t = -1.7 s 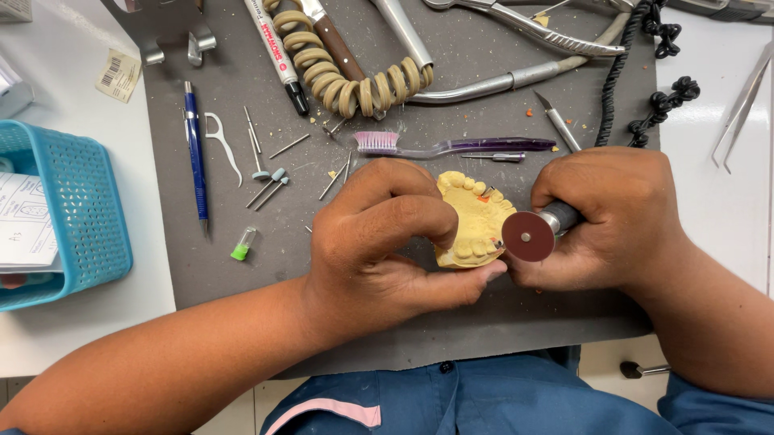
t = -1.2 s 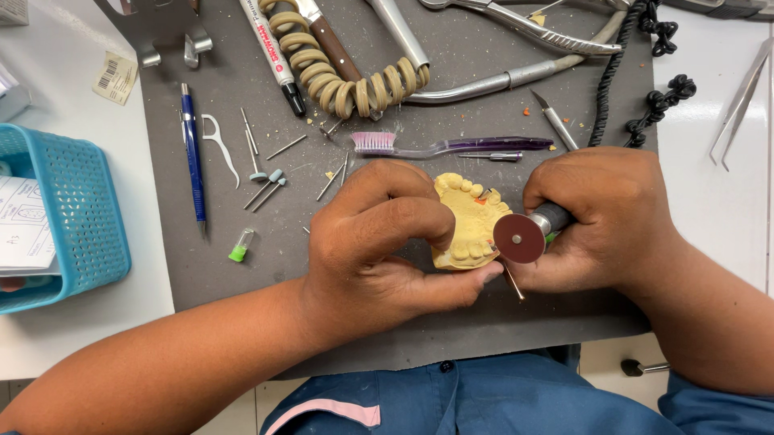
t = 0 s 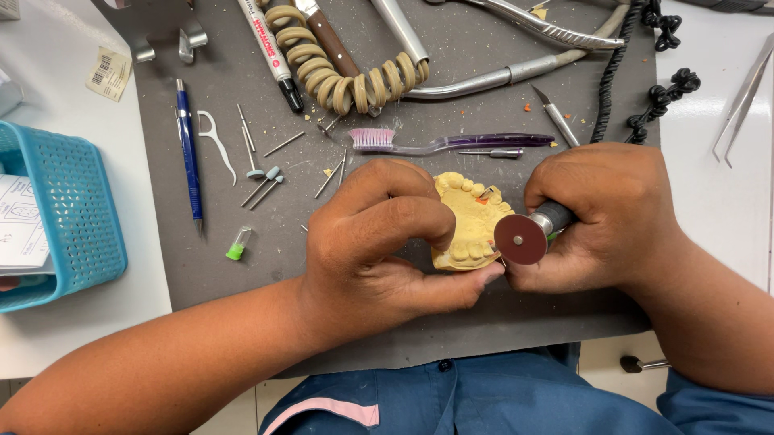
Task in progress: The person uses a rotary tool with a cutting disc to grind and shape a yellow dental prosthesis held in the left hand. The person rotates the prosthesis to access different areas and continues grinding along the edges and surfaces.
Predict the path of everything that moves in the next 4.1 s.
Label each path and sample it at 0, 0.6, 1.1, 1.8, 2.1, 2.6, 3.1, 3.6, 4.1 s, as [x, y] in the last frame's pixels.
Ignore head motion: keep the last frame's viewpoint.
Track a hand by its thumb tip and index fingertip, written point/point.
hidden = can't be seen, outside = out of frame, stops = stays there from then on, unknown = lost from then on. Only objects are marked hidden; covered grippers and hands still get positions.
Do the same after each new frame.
black rotary tool with cutting disc: [556, 215] [554, 212] [552, 214] [552, 213] [554, 214] [550, 216] [550, 214] [572, 217] [571, 225]
left hand: [489, 272]/[445, 237] [487, 269]/[441, 238] [485, 270]/[443, 238] [490, 270]/[443, 238] [488, 270]/[441, 238] [489, 266]/[441, 240] [486, 265]/[438, 238] [491, 278]/[427, 231] [492, 289]/[434, 235]
right hand: [502, 247]/[551, 212] [500, 242]/[550, 211] [499, 243]/[547, 211] [499, 241]/[550, 211] [501, 241]/[552, 211] [494, 253]/[545, 211] [499, 244]/[542, 208] [500, 253]/[561, 218] [505, 264]/[559, 225]

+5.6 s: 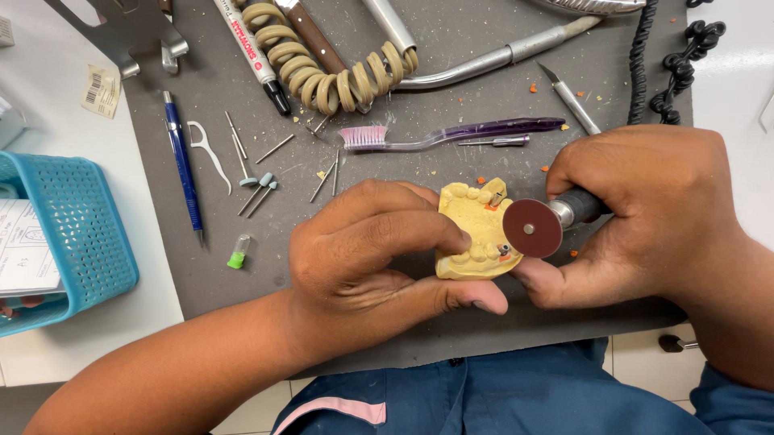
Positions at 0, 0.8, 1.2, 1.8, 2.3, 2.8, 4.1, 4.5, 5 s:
left hand: [495, 310]/[456, 241] [502, 305]/[463, 242] [504, 303]/[464, 239] [502, 298]/[461, 240] [508, 299]/[461, 238] [505, 298]/[462, 237] [472, 278]/[477, 217] stops
right hand: [511, 259]/[576, 199] [511, 256]/[570, 202] [507, 258]/[571, 201] [510, 259]/[577, 204] [506, 258]/[579, 208] [506, 257]/[571, 203] [511, 283]/[577, 216] [509, 283]/[574, 218] [511, 278]/[570, 212]

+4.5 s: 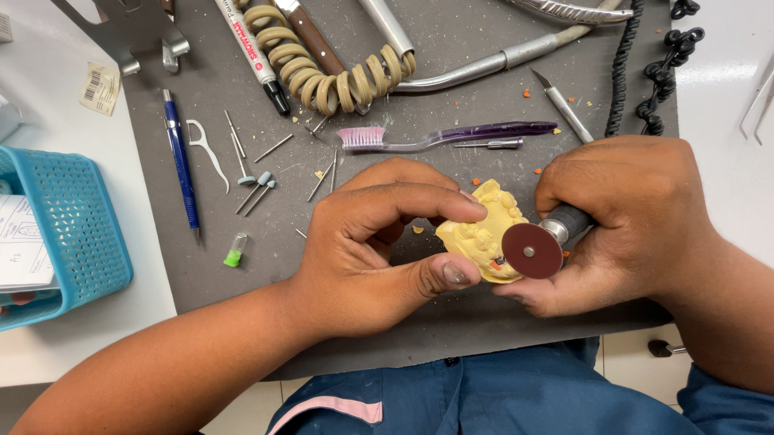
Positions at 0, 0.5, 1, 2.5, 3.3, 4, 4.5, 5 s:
black rotary tool with cutting disc: [570, 221] [569, 219] [567, 223] [575, 211] [567, 213] [578, 205] [580, 209] [578, 212]
left hand: [465, 280]/[470, 219] [464, 280]/[471, 219] [468, 279]/[471, 221] [478, 309]/[441, 253] [482, 303]/[447, 252] [477, 294]/[435, 240] [475, 307]/[436, 251] [476, 309]/[434, 254]
right hand: [500, 282]/[565, 221] [503, 277]/[561, 214] [498, 280]/[562, 218] [510, 270]/[570, 208] [508, 267]/[564, 208] [509, 269]/[565, 202] [510, 277]/[573, 211] [511, 274]/[571, 208]

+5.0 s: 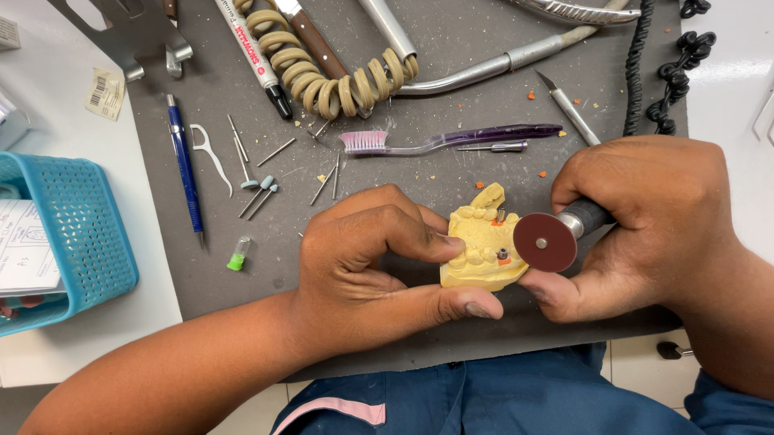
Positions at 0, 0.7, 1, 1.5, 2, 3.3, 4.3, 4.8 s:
black rotary tool with cutting disc: [587, 216] [576, 213] [570, 214] [564, 219] [567, 217] [569, 219] [581, 222] [574, 227]
right hand: [518, 280]/[580, 212] [508, 279]/[568, 202] [512, 283]/[569, 199] [508, 290]/[566, 209] [511, 288]/[568, 208] [510, 284]/[571, 209] [507, 293]/[575, 217] [511, 296]/[573, 219]

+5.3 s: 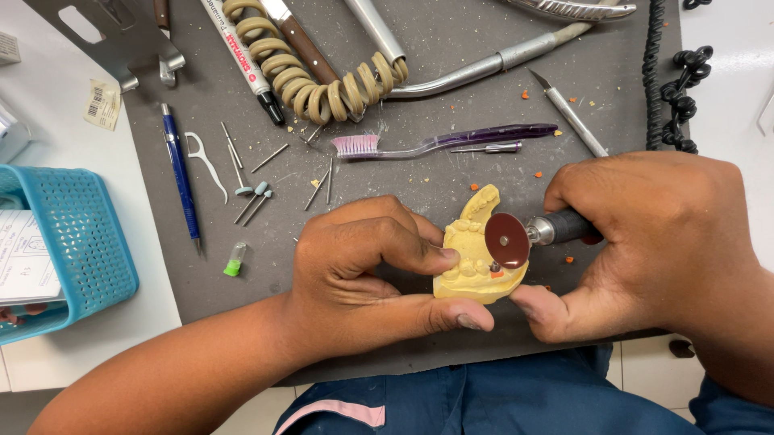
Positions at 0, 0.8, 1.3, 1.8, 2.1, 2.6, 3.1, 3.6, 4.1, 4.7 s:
yellow dental model: [475, 253] [474, 253] [476, 253] [475, 254] [475, 254] [475, 252] [480, 251] [478, 249] [479, 184] [462, 150]
black rotary tool with cutting disc: [571, 226] [569, 226] [571, 227] [570, 228] [568, 227] [569, 226] [577, 223] [574, 222] [622, 166] [634, 115]
left hand: [469, 330]/[435, 268] [468, 329]/[436, 270] [472, 332]/[435, 273] [472, 329]/[437, 271] [471, 331]/[434, 270] [472, 329]/[436, 271] [474, 329]/[437, 269] [472, 321]/[434, 266] [470, 245]/[434, 211] [426, 174]/[415, 127]
right hand: [504, 295]/[569, 217] [510, 294]/[567, 215] [510, 297]/[570, 214] [507, 296]/[563, 209] [510, 296]/[569, 218] [506, 292]/[568, 219] [511, 294]/[574, 211] [514, 290]/[573, 216] [548, 185]/[586, 165] [568, 132]/[593, 123]

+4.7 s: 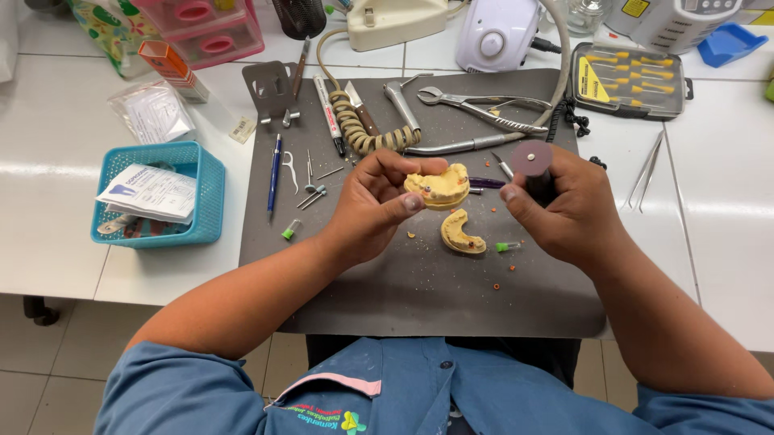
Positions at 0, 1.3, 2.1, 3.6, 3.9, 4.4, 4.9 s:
yellow dental model: [439, 187] [486, 184] [491, 200] [452, 174] [436, 205] [402, 211] [420, 210]
black rotary tool with cutting disc: [541, 185] [567, 203] [556, 209] [587, 137] [522, 181] [504, 187] [544, 188]
left hand: [416, 198]/[413, 171] [465, 188]/[482, 168] [464, 193]/[491, 187] [462, 204]/[442, 149] [437, 227]/[417, 186] [389, 242]/[381, 204] [418, 377]/[374, 383]
right hand: [504, 191]/[520, 188] [499, 214]/[525, 193] [509, 236]/[533, 208] [560, 144]/[564, 142] [499, 193]/[507, 174] [492, 203]/[490, 176] [688, 381]/[690, 348]

